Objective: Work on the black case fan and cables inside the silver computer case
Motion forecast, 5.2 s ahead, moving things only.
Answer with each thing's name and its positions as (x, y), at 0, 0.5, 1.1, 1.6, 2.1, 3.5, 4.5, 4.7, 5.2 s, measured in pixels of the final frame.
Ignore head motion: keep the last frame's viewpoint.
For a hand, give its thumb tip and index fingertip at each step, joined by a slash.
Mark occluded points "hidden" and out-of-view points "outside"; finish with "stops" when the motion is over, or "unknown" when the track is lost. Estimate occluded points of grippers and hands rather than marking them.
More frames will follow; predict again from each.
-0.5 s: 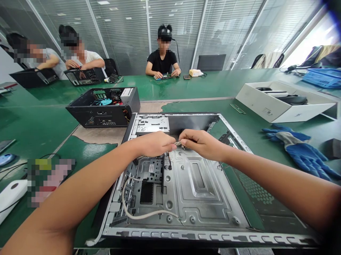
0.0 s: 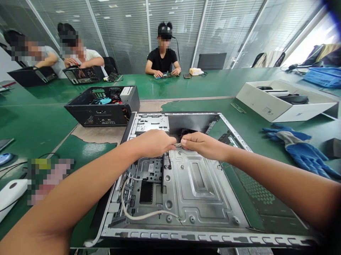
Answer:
right hand: (180, 141)/(189, 150) (180, 142)/(183, 148) (181, 143)/(180, 146) (178, 143)/(187, 151) (180, 139)/(179, 147) (179, 147)/(180, 148) (177, 146)/(181, 149) stops

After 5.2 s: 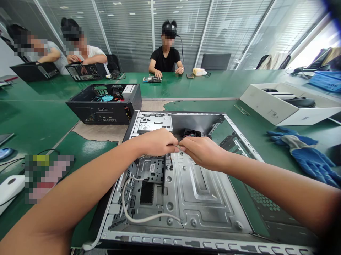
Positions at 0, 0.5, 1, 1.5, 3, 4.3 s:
bundle of beige cables: (179, 147) (180, 151) (177, 151) (180, 152) (176, 153) (176, 156)
left hand: (178, 151)/(169, 154) (177, 156)/(168, 158) (174, 156)/(164, 157) (176, 157)/(169, 159) (174, 158)/(167, 161) (173, 162)/(169, 165)
right hand: (182, 147)/(185, 152) (180, 153)/(186, 156) (178, 150)/(192, 156) (179, 156)/(181, 156) (176, 154)/(188, 160) (175, 158)/(185, 166)

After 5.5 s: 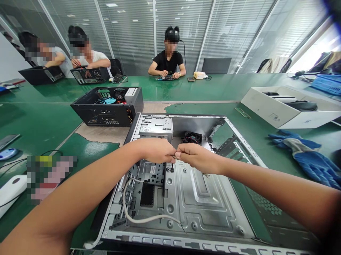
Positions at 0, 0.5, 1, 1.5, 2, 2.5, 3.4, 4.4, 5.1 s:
right hand: (177, 155)/(184, 160) (179, 157)/(180, 154) (177, 154)/(180, 153) (182, 154)/(182, 159) (181, 154)/(181, 152) (184, 154)/(182, 157) (176, 153)/(185, 161) (172, 156)/(186, 162) (175, 159)/(177, 163)

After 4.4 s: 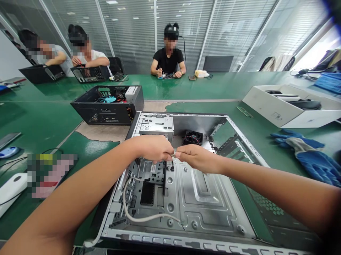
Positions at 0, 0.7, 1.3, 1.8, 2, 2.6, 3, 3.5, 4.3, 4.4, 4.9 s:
bundle of beige cables: (174, 154) (173, 156) (175, 163) (171, 159) (170, 157) (170, 157) (170, 155) (169, 155) (169, 152) (169, 153) (168, 158)
left hand: (168, 158)/(163, 163) (169, 159)/(164, 162) (168, 165)/(162, 169) (169, 162)/(162, 163) (166, 162)/(162, 164) (167, 161)/(159, 162) (166, 159)/(157, 160) (165, 158)/(157, 161) (166, 154)/(160, 157) (165, 155)/(160, 158) (165, 158)/(157, 161)
right hand: (173, 154)/(186, 161) (175, 158)/(178, 162) (176, 167)/(177, 167) (173, 162)/(178, 167) (170, 157)/(179, 165) (172, 158)/(183, 162) (170, 154)/(179, 163) (170, 155)/(177, 160) (172, 155)/(170, 155) (172, 159)/(170, 155) (168, 161)/(176, 168)

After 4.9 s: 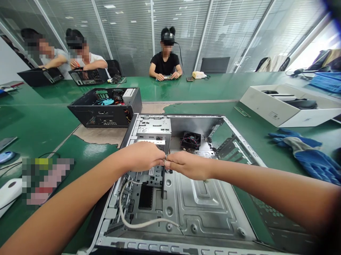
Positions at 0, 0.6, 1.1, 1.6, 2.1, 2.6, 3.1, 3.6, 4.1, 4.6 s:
bundle of beige cables: (165, 161) (170, 161) (168, 155) (168, 152) (169, 154) (171, 153) (171, 150) (172, 158) (168, 162) (166, 161)
left hand: (162, 161)/(154, 164) (162, 162)/(156, 165) (163, 158)/(154, 163) (164, 156)/(155, 162) (165, 159)/(158, 163) (169, 157)/(161, 162) (169, 153)/(159, 159) (167, 159)/(158, 161) (166, 164)/(158, 166) (162, 163)/(153, 164)
right hand: (165, 164)/(173, 171) (177, 163)/(173, 164) (176, 155)/(176, 159) (177, 151)/(174, 155) (180, 152)/(180, 156) (183, 155)/(178, 156) (188, 153)/(181, 155) (171, 163)/(179, 161) (170, 163)/(181, 168) (165, 159)/(185, 164)

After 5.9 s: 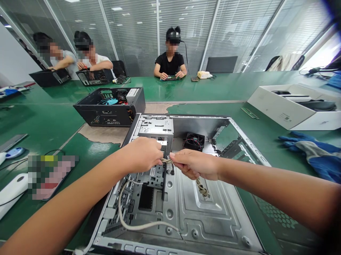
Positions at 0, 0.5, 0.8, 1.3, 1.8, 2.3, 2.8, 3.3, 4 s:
bundle of beige cables: (166, 160) (167, 162) (165, 163) (165, 163) (165, 162) (165, 162) (166, 161) (167, 158) (169, 174)
left hand: (161, 161)/(152, 162) (158, 163)/(154, 168) (153, 163)/(157, 171) (156, 166)/(154, 168) (157, 166)/(153, 165) (156, 168)/(152, 164) (156, 168)/(152, 164) (157, 162)/(152, 161) (159, 165)/(157, 170)
right hand: (165, 154)/(185, 166) (166, 155)/(185, 165) (165, 157)/(186, 164) (166, 159)/(187, 165) (167, 162)/(182, 165) (168, 163)/(179, 166) (169, 163)/(182, 166) (169, 163)/(181, 171) (179, 186)/(184, 185)

